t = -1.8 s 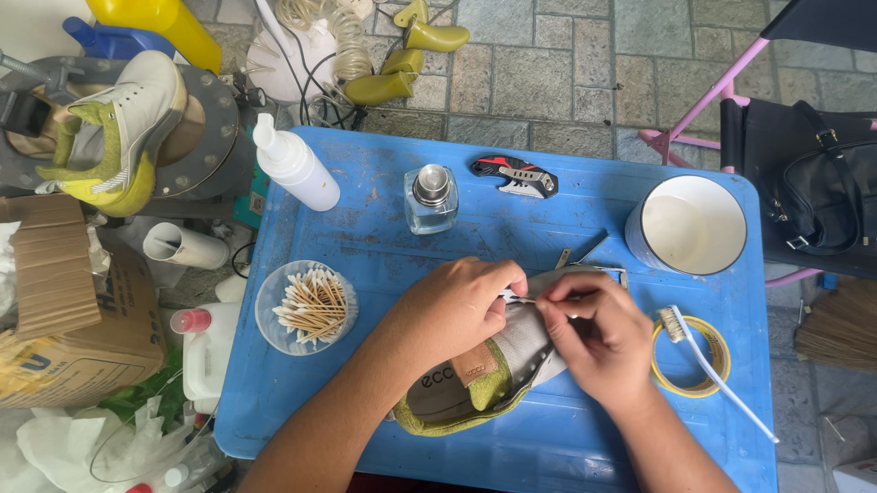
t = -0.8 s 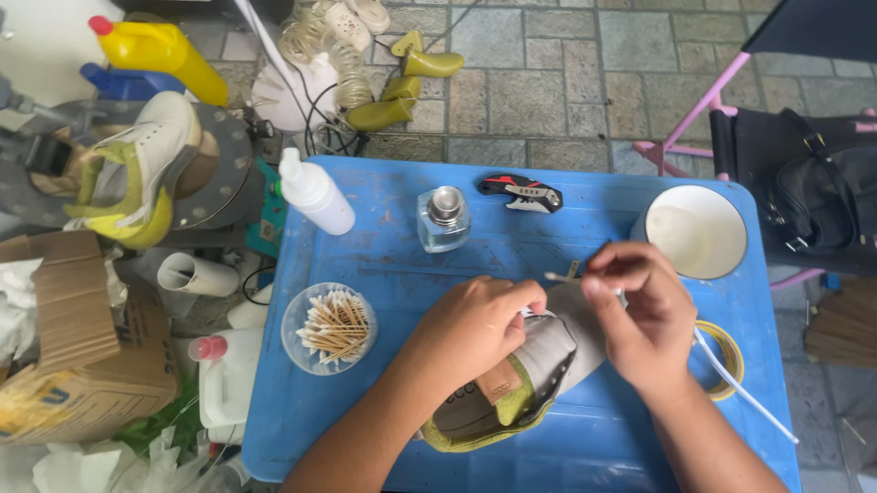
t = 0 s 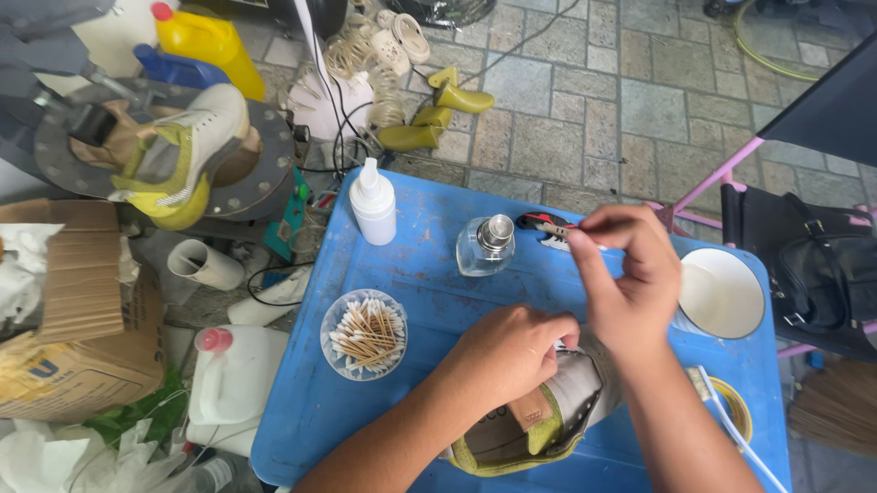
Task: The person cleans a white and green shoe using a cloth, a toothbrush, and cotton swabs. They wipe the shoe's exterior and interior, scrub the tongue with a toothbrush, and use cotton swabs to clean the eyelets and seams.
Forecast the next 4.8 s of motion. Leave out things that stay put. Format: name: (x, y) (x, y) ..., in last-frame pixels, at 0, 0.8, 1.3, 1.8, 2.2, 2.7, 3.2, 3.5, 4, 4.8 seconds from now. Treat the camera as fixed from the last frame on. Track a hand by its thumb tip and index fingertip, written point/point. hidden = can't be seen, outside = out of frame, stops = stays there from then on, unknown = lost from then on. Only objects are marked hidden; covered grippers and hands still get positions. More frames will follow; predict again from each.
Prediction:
white and green shoe: (551, 403) (558, 386) (561, 383) (563, 381) (563, 381) stops
wooden cotton swab: (567, 229) (587, 343) (586, 340) (580, 337) (584, 334) (589, 338) (584, 339) (573, 340) (568, 339) (557, 333)
left hand: (550, 353)/(565, 343) (551, 340)/(562, 327) (537, 349)/(567, 330) (531, 336)/(541, 318) (530, 333)/(540, 317) (531, 332)/(540, 321) (527, 333)/(538, 326) (534, 323)/(536, 318) stops
right hand: (575, 237)/(592, 245) (590, 357)/(608, 351) (594, 350)/(602, 347) (578, 339)/(591, 338) (581, 334)/(592, 332) (587, 336)/(600, 337) (587, 348)/(596, 336) (578, 353)/(592, 340) (581, 361)/(573, 336) (577, 356)/(568, 332)

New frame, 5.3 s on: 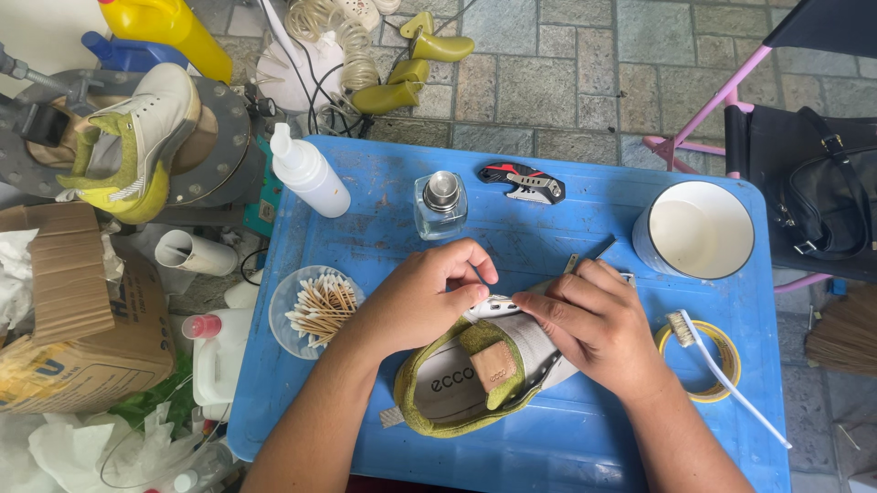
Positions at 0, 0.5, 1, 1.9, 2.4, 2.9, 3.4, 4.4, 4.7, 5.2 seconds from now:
wooden cotton swab: (511, 300) (521, 302) (535, 314) (529, 308) (531, 313) (567, 285) (547, 310) (528, 249) (472, 191) (495, 202)
left hand: (485, 292)/(488, 282) (487, 295)/(485, 283) (495, 322)/(497, 304) (492, 321)/(487, 316) (493, 317)/(491, 311) (442, 290)/(449, 281) (492, 380)/(479, 360) (492, 373)/(485, 339) (493, 372)/(493, 331) (485, 371)/(472, 317)
right hand: (534, 321)/(522, 298) (542, 319)/(532, 301) (544, 324)/(549, 316) (537, 321)/(543, 313) (536, 325)/(540, 315) (574, 296)/(575, 289) (550, 318)/(555, 307) (534, 253)/(537, 244) (476, 199)/(482, 187) (500, 204)/(506, 202)

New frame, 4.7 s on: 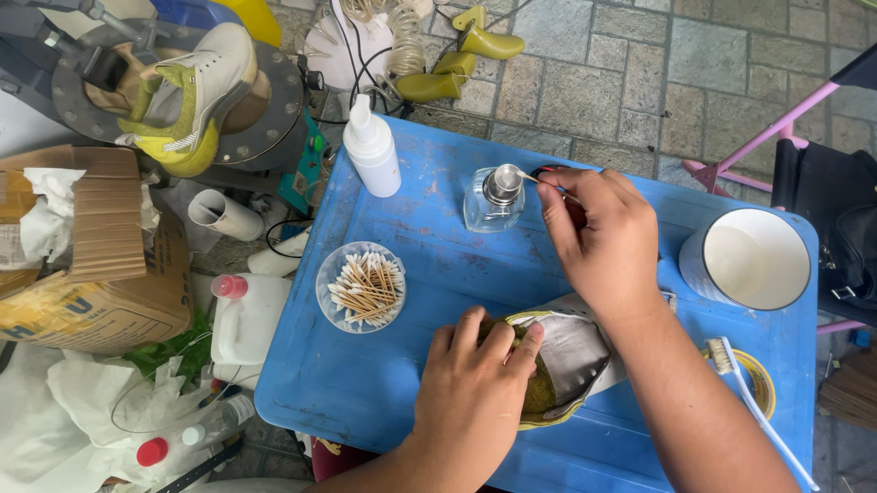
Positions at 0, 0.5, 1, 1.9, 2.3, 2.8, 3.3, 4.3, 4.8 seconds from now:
wooden cotton swab: (540, 182) (558, 196) (588, 307) (548, 300) (563, 298) (600, 296) (598, 226) (558, 284) (558, 284)
left hand: (533, 366)/(538, 326) (527, 365)/(525, 309) (530, 361)/(529, 298) (531, 363)/(537, 292) (533, 363)/(539, 295) (543, 337)/(545, 299) (502, 346)/(499, 340) (344, 293)/(349, 296) (427, 291)/(414, 287)
right hand: (541, 191)/(550, 180) (564, 199)/(569, 199) (585, 310)/(580, 303) (564, 313)/(561, 295) (568, 306)/(572, 300) (604, 301)/(609, 294) (615, 217)/(619, 227) (575, 263)/(579, 238) (545, 296)/(541, 280)

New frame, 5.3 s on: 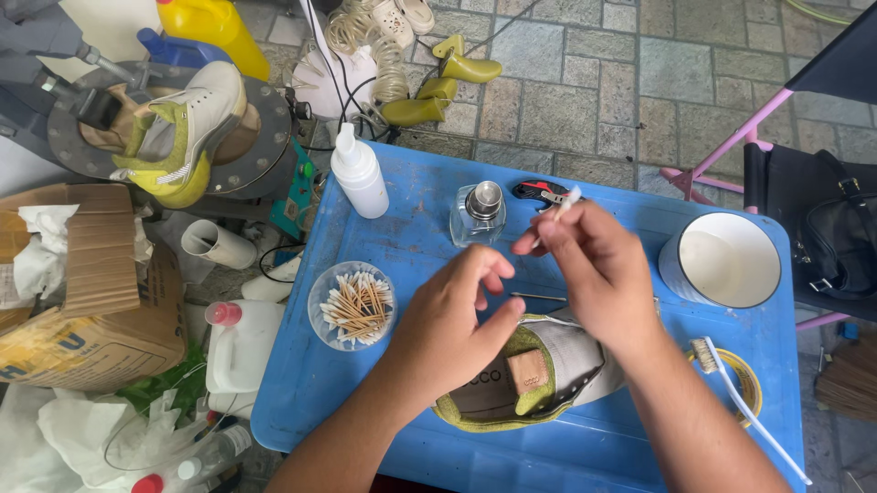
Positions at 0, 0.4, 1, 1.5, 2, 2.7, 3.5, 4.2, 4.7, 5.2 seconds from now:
white and green shoe: (540, 371) (547, 368) (546, 362) (551, 357) (542, 353) (539, 339) (533, 341) stops
wooden cotton swab: (558, 215) (519, 198) (571, 237) (588, 317) (581, 323) (590, 313) (576, 316) (569, 319) (563, 313) (564, 313)
left hand: (519, 307)/(504, 279) (522, 322)/(517, 311) (523, 315)/(503, 312) (535, 348)/(516, 320) (537, 350)/(512, 338) (538, 310)/(518, 289) (515, 326)/(525, 293) (527, 317)/(528, 301) stops
right hand: (544, 225)/(532, 224) (521, 210)/(521, 196) (586, 253)/(568, 239) (595, 328)/(587, 316) (586, 329)/(580, 323) (595, 320)/(595, 313) (575, 325)/(576, 315) (571, 327)/(573, 314) (569, 326)/(567, 309) (577, 334)/(567, 311)

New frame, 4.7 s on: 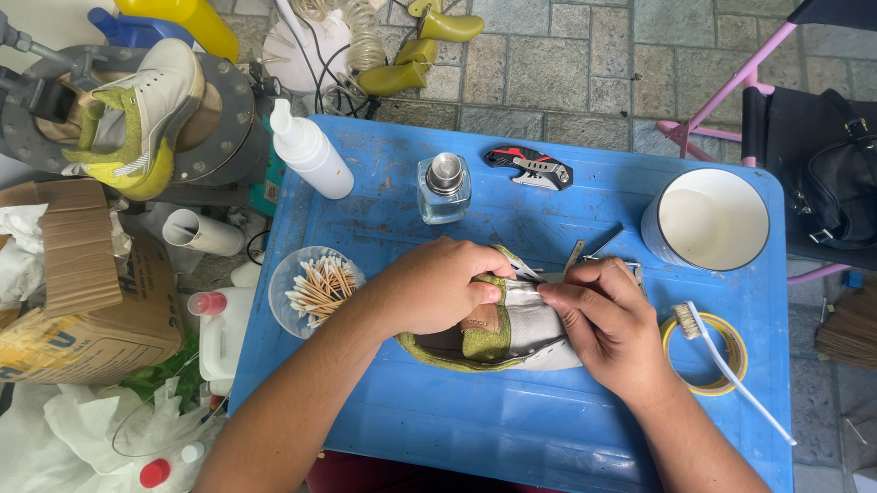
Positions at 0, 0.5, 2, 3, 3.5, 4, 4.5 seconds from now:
left hand: (499, 295)/(511, 276) (500, 294)/(510, 277) (501, 293)/(510, 281) (500, 293)/(514, 278) (500, 295)/(510, 279) (506, 319)/(510, 269) (499, 317)/(517, 267)
right hand: (549, 305)/(545, 287) (559, 313)/(544, 289) (561, 299)/(536, 283) (566, 298)/(538, 283) (567, 304)/(540, 287) (570, 291)/(560, 276) (570, 309)/(546, 293)

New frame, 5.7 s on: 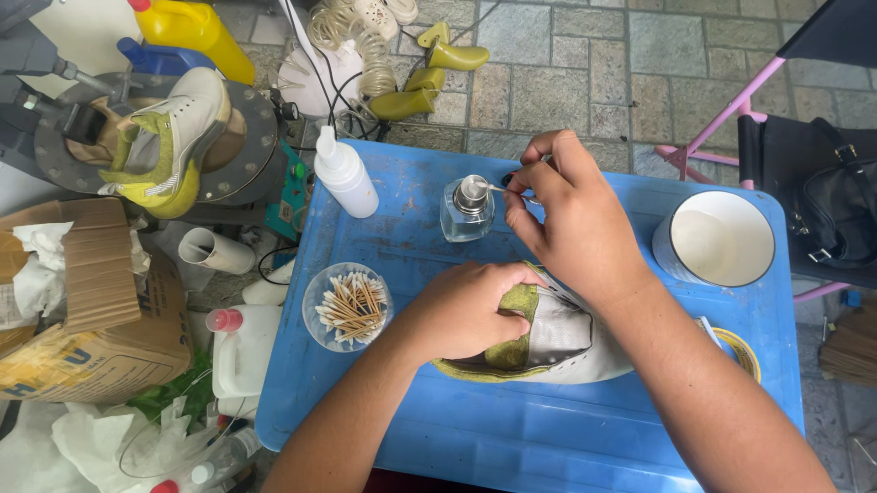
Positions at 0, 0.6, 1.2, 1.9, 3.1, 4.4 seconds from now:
wooden cotton swab: (504, 190) (531, 200) (558, 307) (561, 310) (563, 302) (568, 311)
right hand: (511, 202)/(521, 187) (544, 211)/(550, 206) (578, 314)/(571, 302) (590, 312)/(570, 295) (586, 307)/(576, 287) (584, 322)/(577, 308)

